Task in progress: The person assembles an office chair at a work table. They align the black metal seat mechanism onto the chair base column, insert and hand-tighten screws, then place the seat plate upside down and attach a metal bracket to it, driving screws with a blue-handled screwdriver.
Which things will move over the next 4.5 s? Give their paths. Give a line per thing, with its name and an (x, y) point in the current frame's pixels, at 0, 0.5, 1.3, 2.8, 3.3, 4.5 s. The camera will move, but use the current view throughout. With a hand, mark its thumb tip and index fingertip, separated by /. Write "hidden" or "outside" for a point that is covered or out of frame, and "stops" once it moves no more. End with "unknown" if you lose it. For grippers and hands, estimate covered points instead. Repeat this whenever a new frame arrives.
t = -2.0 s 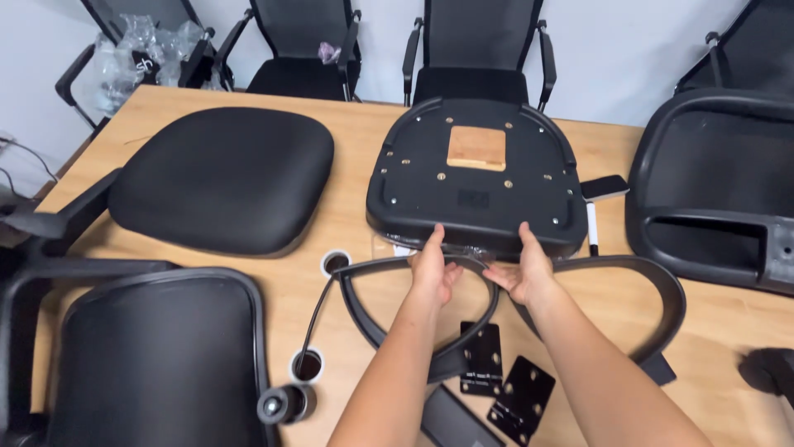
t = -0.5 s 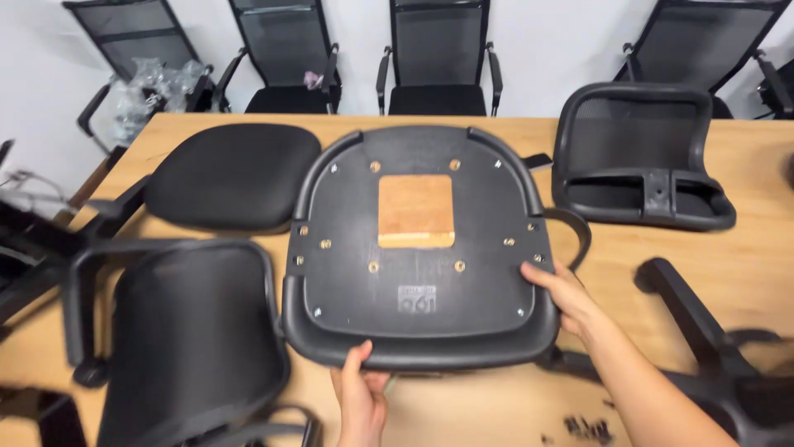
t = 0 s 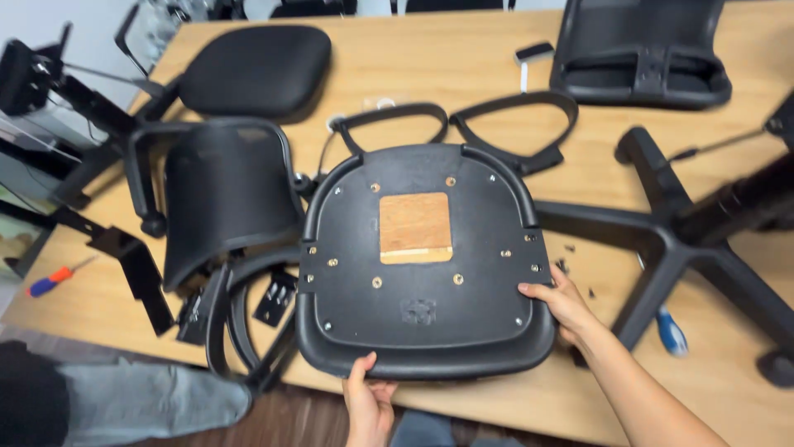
black chair seat with wooden square patch: (419, 258) (449, 311) (436, 325) (443, 300) (442, 293) (442, 293)
black metal bracket: (466, 178) (466, 178) (466, 178) (466, 178) (458, 174) (545, 263)
left hand: (369, 356)/(368, 347) (365, 369)/(330, 356) (452, 392)/(430, 338) (470, 271)/(464, 239) stops
right hand: (523, 289)/(525, 265) (546, 350)/(547, 327) (535, 365)/(539, 338) (544, 257)/(542, 249) (463, 197)/(475, 169) (561, 271)/(565, 261)

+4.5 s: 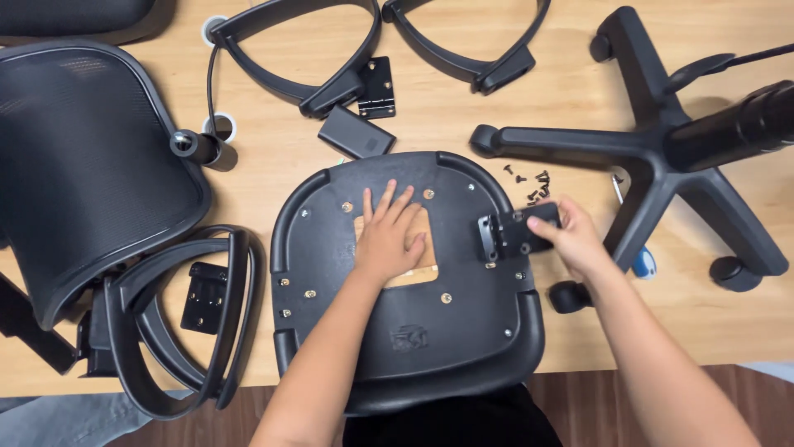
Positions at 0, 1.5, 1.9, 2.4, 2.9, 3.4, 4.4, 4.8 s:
black metal bracket: (516, 232) (500, 256) (485, 245) (496, 251) (505, 267) stops
left hand: (422, 237)/(418, 206) (467, 270)/(463, 251) (464, 278)/(462, 261) (482, 291)/(471, 287) (483, 303)/(487, 250) (477, 293)/(483, 247) (483, 293)/(475, 250) (482, 295)/(474, 252)
right hand: (530, 223)/(534, 207) (525, 243)/(514, 239) (513, 239)/(501, 228) (514, 258)/(515, 228) (505, 250)/(507, 244) (512, 255)/(517, 238) (546, 220)/(540, 215) (524, 229)/(523, 218)

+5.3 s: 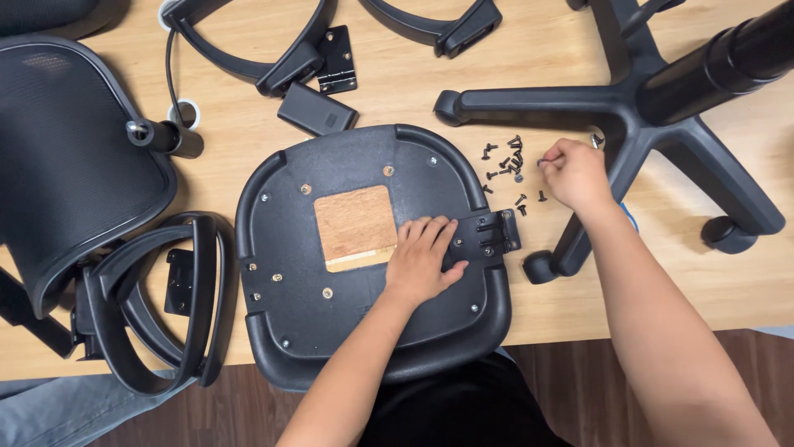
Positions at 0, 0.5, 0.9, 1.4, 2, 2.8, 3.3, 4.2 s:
small black screw: hidden hidden (519, 143) (521, 144) (544, 166) (540, 183) (537, 193) (475, 232)
right hand: (543, 164)/(547, 163) (545, 173)/(543, 165) (550, 171)/(547, 157) (518, 151)/(529, 142) (543, 170)/(550, 161) (543, 202)/(548, 188) (542, 200)/(538, 190) (477, 237)/(476, 224)

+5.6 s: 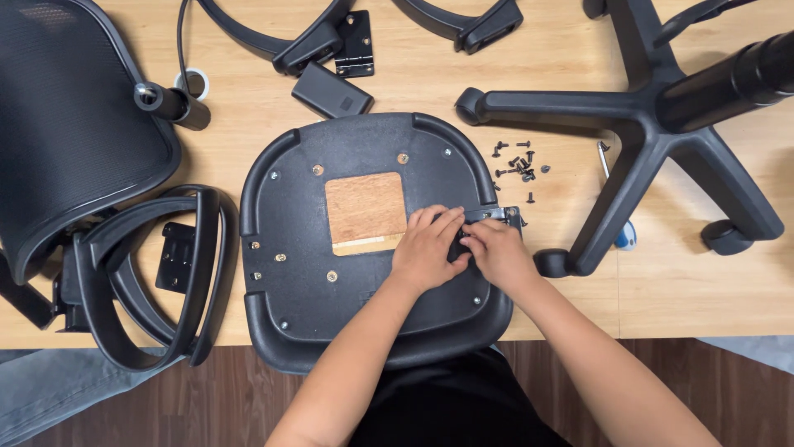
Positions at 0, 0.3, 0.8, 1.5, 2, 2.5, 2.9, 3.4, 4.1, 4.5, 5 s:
blue-handled screwdriver: (624, 233) (624, 233) (624, 233) (624, 233) (624, 233) (624, 233) (624, 233) (624, 233) (645, 224) (683, 227) (625, 234)
small black screw: (465, 232) (466, 233) (499, 222) (546, 207) stops
small black screw: (526, 212) (526, 212) (526, 212) (465, 233) (464, 235) (463, 234) (465, 233) (467, 232) (465, 231) hidden hidden
left hand: (463, 260)/(461, 218) (466, 259)/(462, 217) (465, 258)/(460, 218) (466, 259)/(461, 217) (464, 260)/(461, 216) (466, 259)/(462, 217) (463, 257)/(463, 218) (463, 255)/(463, 216) (466, 254)/(465, 219) (465, 242)/(465, 228) (467, 241)/(462, 230)
right hand: (465, 240)/(464, 229) (469, 238)/(470, 225) (545, 216)/(545, 203) (473, 239)/(472, 229) (466, 239)/(463, 230) (468, 240)/(466, 232) (462, 237)/(476, 234) (466, 238)/(470, 229) (633, 209)/(648, 204) (676, 230)/(698, 222) (613, 232)/(645, 214)

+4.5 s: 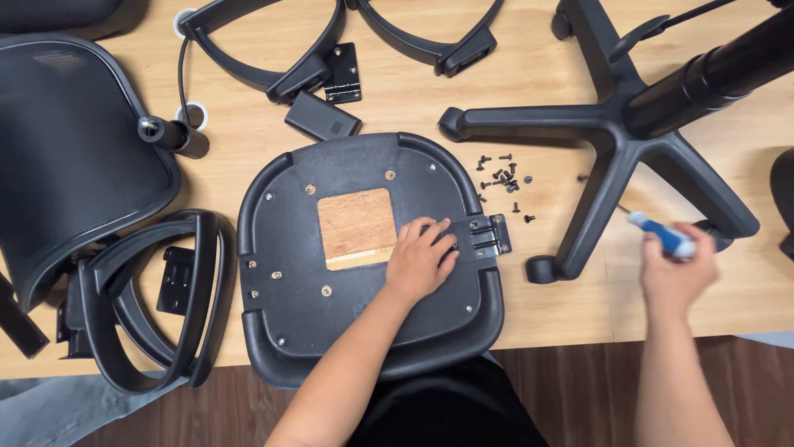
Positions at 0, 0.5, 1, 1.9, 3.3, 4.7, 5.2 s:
blue-handled screwdriver: (660, 235) (598, 239) (516, 244) (511, 239) (503, 225) (511, 214) (509, 216)
right hand: (654, 238)/(674, 229) (589, 238)/(616, 220) (506, 246)/(523, 224) (504, 243)/(516, 221) (483, 235)/(511, 209) (501, 227)/(507, 190) (500, 227)/(506, 191)

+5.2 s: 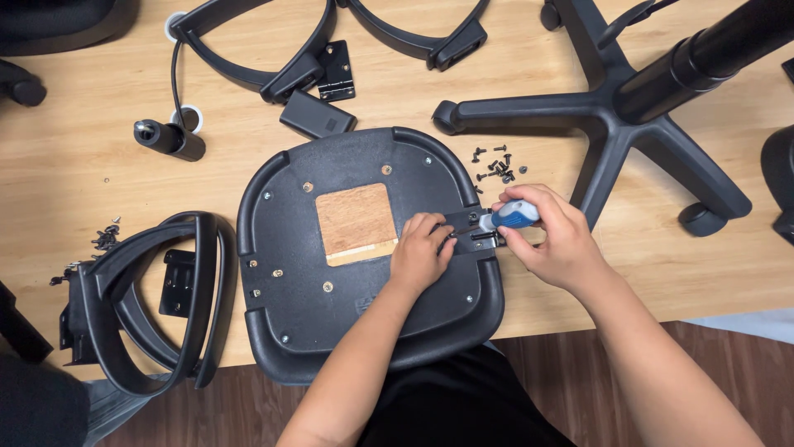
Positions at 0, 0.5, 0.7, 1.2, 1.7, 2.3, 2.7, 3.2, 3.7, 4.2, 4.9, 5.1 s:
blue-handled screwdriver: (511, 216) (509, 215) (508, 213) (498, 219) (497, 211) (496, 217) (508, 217) (490, 214) (487, 214) (497, 211) (494, 217) (484, 213)
right hand: (502, 227)/(507, 190) (501, 227)/(505, 191) (499, 225)/(504, 189) (485, 233)/(495, 191) (501, 221)/(506, 186) (489, 230)/(497, 199) (495, 231)/(526, 201) (481, 232)/(497, 191) (492, 225)/(494, 193) (508, 225)/(497, 185) (489, 224)/(509, 201) (487, 222)/(498, 200)

